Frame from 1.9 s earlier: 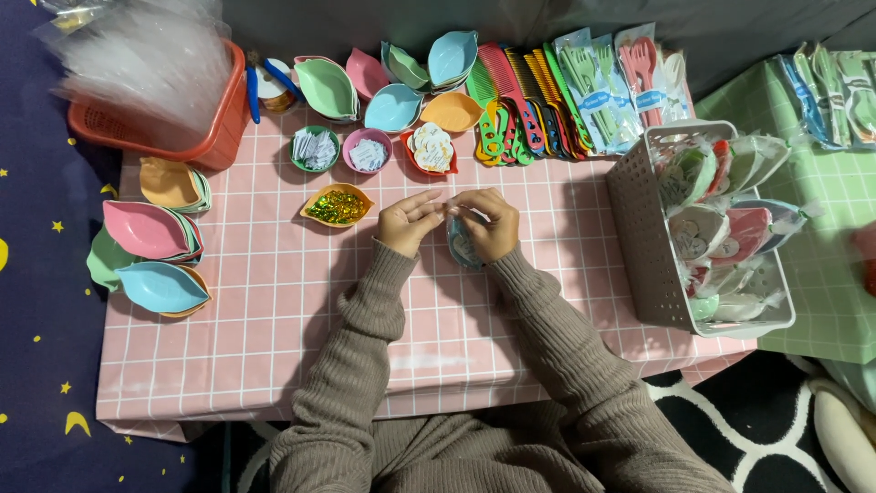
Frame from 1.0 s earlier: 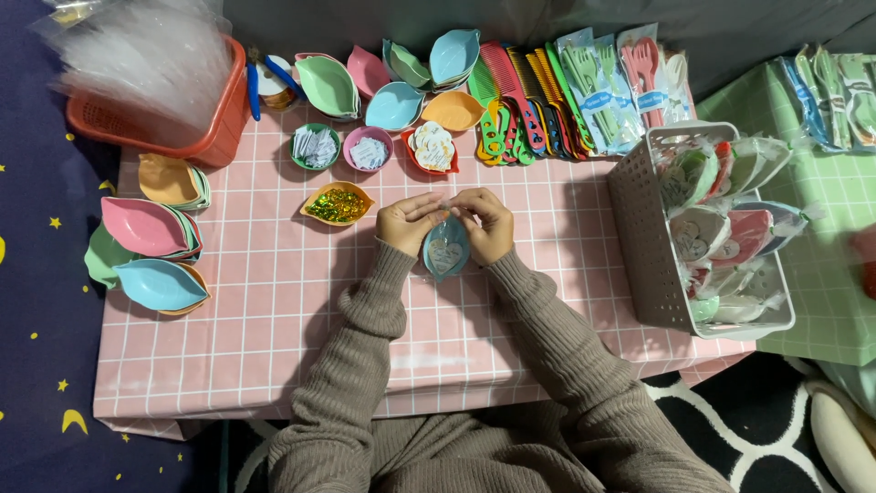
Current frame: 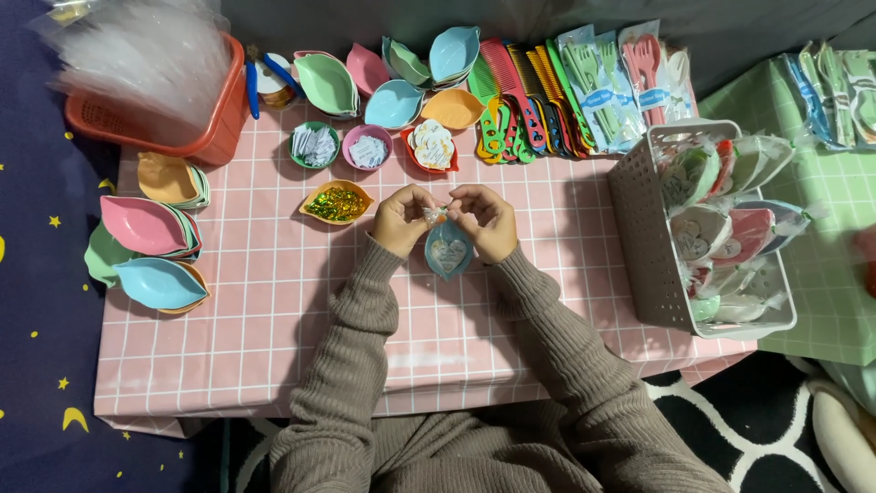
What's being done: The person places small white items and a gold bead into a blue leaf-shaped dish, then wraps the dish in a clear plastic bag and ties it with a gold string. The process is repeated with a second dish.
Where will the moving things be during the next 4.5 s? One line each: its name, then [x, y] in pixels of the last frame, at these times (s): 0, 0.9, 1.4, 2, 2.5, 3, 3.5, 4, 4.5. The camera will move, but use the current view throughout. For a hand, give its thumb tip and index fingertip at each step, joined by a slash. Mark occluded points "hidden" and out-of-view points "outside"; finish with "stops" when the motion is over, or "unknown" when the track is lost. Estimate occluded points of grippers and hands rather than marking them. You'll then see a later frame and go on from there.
left hand: [449, 214]/[436, 203] [449, 219]/[443, 218] [449, 215]/[442, 214] [449, 221]/[447, 216] [451, 226]/[448, 223] [446, 223]/[445, 222] [437, 225]/[436, 210] [445, 208]/[446, 201] [447, 207]/[443, 198]
right hand: [444, 212]/[451, 191] [446, 214]/[448, 199] [444, 215]/[450, 196] [446, 213]/[452, 192] [451, 222]/[458, 184] [456, 213]/[455, 208] [455, 213]/[458, 204] [451, 214]/[468, 191] [451, 210]/[463, 192]

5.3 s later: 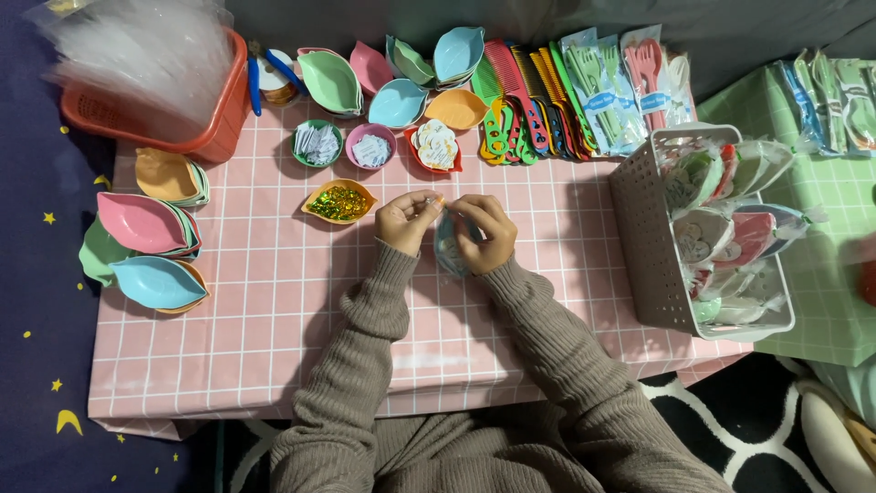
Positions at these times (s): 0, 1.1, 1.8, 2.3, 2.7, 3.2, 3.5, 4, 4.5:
left hand: [444, 202]/[440, 193] [451, 202]/[441, 181] [460, 211]/[456, 203] [462, 217]/[457, 209] [459, 212]/[455, 209] [459, 223]/[458, 218] [458, 219]/[457, 216] [461, 210]/[460, 209] [456, 208]/[453, 213]
right hand: [456, 213]/[448, 207] [449, 215]/[460, 196] [476, 197]/[465, 194] [467, 201]/[465, 205] [474, 199]/[472, 203] [462, 208]/[465, 208] [467, 200]/[468, 199] [469, 197]/[475, 185] [469, 203]/[481, 182]

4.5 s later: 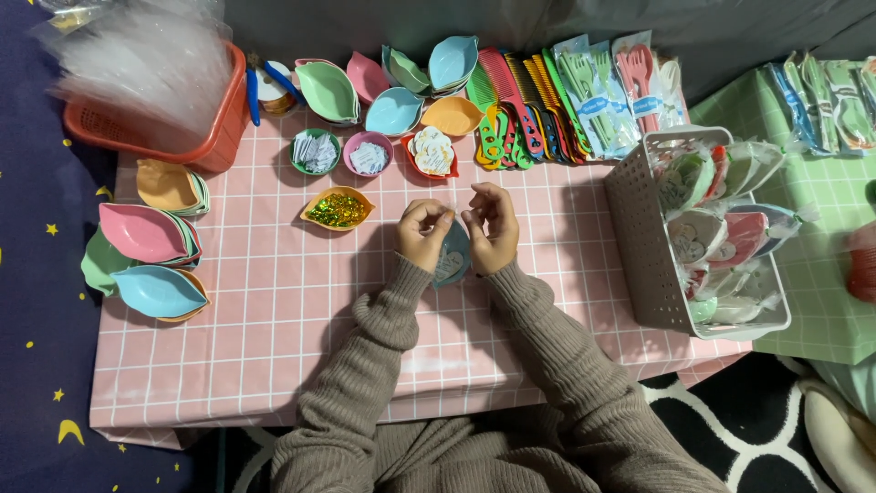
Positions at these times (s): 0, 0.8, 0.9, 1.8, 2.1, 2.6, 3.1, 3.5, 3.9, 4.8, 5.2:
blue leaf dish wrapped in clear bag: [453, 255] [455, 252] [455, 253] [453, 255] [449, 255] [450, 253] [451, 256] [454, 257] [450, 253] [469, 230] [486, 214]
left hand: [453, 212]/[450, 216] [447, 207]/[446, 210] [448, 209]/[445, 211] [448, 211]/[433, 189] [440, 208]/[428, 194] [460, 219]/[444, 202] [457, 218]/[451, 215] [455, 215]/[446, 220] [446, 207]/[440, 205] [470, 225]/[466, 206] [452, 221]/[452, 218]
right hand: [465, 206]/[476, 186] [459, 209]/[481, 183] [460, 210]/[483, 184] [447, 215]/[464, 185] [442, 220]/[455, 193] [457, 206]/[462, 198] [463, 204]/[462, 204] [465, 205]/[466, 207] [446, 216]/[456, 195] [478, 192]/[497, 171] [509, 175]/[529, 158]

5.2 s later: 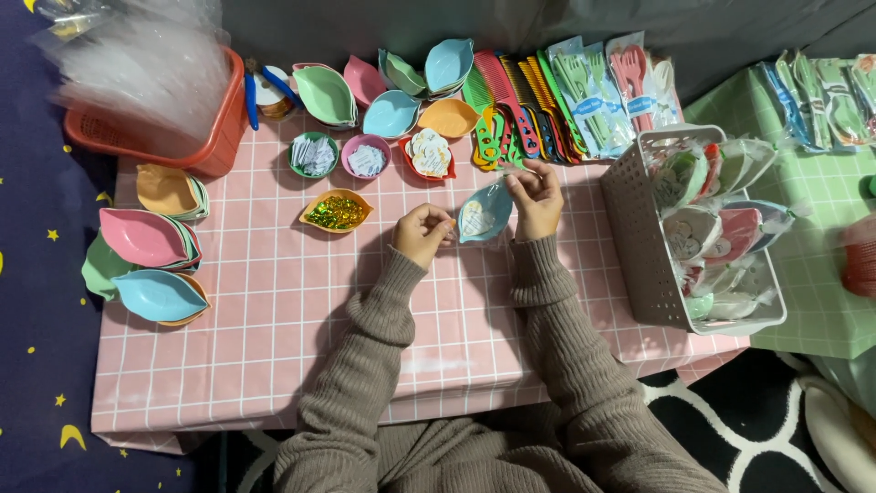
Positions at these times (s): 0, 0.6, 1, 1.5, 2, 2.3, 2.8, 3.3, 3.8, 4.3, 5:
blue leaf dish wrapped in clear bag: [485, 214] [472, 224] [504, 219] [764, 249] [703, 239] [692, 235] [681, 236] [690, 235] stops
left hand: [451, 221]/[450, 219] [456, 213]/[466, 192] [459, 220]/[463, 195] [463, 224]/[470, 209] [459, 222]/[472, 211] [461, 222]/[473, 212] [463, 222]/[472, 212] [447, 222]/[448, 206] [428, 213]/[435, 195] [346, 185]/[343, 172] [137, 133]/[107, 114]
right hand: [506, 175]/[526, 158] [479, 181]/[491, 168] [526, 196]/[533, 193] [838, 253]/[847, 262] [737, 216]/[740, 216] [711, 218]/[710, 214] [699, 222]/[704, 215] [593, 245]/[590, 231] [454, 226]/[460, 179] [439, 231]/[451, 190] [440, 231]/[448, 194]

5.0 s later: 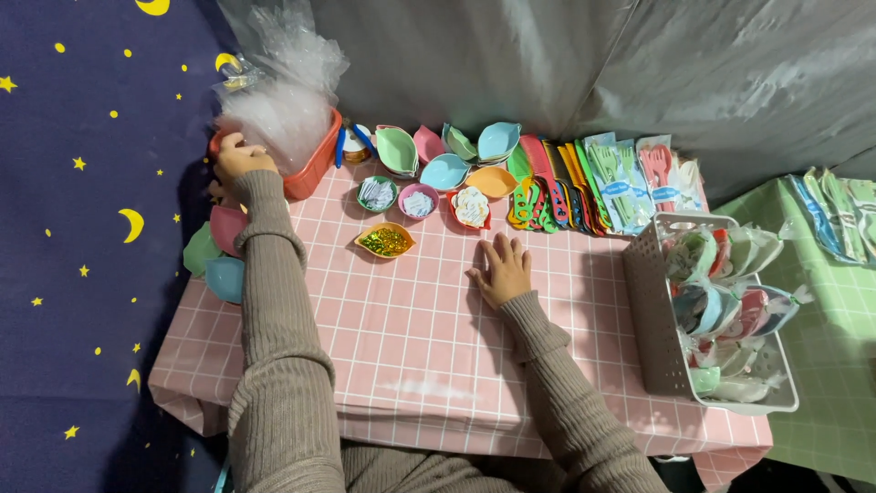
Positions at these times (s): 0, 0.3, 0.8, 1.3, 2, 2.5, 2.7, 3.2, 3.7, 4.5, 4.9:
blue leaf-shaped dish: [224, 278] [224, 278] [224, 278] [224, 278] [224, 278] [224, 278] [224, 278] [224, 278] [224, 278] [214, 249] [400, 223]
clear plastic bag: hidden [241, 133] [327, 128] [464, 266] [474, 299] [468, 313] [476, 315] [466, 308] [470, 303] [462, 307] [470, 308]
left hand: [256, 154]/[241, 138] [255, 132]/[238, 139] [305, 123]/[317, 123] [436, 237]/[440, 233] [468, 268]/[468, 265] [471, 268]/[461, 273] [470, 265]/[462, 275] [454, 253]/[455, 256] [215, 259]/[211, 248] [176, 251]/[176, 248] [395, 242]/[393, 215]
right hand: [468, 271]/[481, 241] [469, 272]/[481, 241] [468, 274]/[479, 243] [471, 271]/[470, 262] [474, 269]/[477, 254] [473, 271]/[477, 271] [478, 269]/[482, 268] [477, 272]/[477, 271] [481, 265]/[479, 266] [479, 269]/[480, 274] [476, 272]/[476, 268]

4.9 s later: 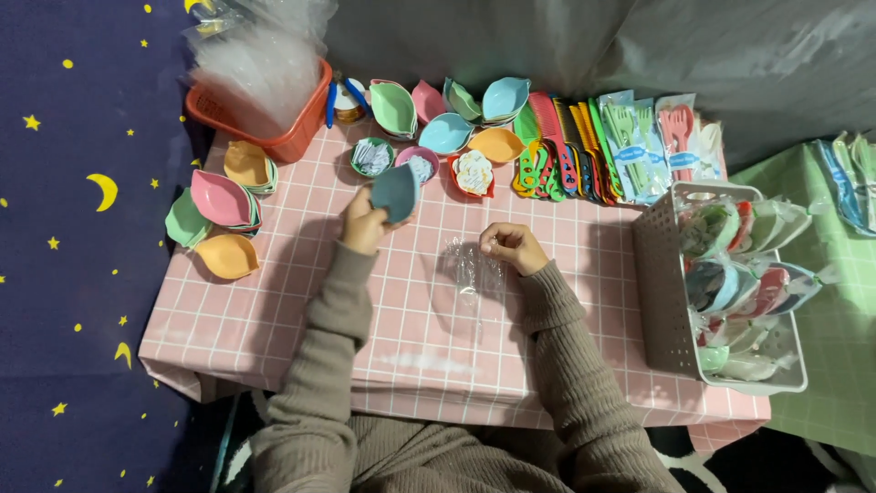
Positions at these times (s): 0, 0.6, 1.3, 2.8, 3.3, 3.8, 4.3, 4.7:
blue leaf-shaped dish: [394, 193] [489, 200] [484, 197] [489, 207] [490, 204] [477, 223] [471, 228] [469, 231]
clear plastic bag: [468, 285] [486, 271] [483, 272] [485, 261] [479, 265] [455, 272] [445, 276] [441, 279]
left hand: [389, 213]/[387, 184] [463, 200]/[469, 211] [474, 213]/[471, 188] [474, 216]/[470, 186] [477, 222]/[476, 220] [466, 223]/[466, 199] [458, 232]/[462, 202] [454, 233]/[461, 205]
right hand: [475, 247]/[476, 242] [491, 237]/[492, 234] [487, 239]/[488, 233] [497, 219]/[508, 181] [499, 214]/[509, 180] [512, 206]/[503, 203] [501, 192]/[499, 186] [477, 176]/[475, 159]

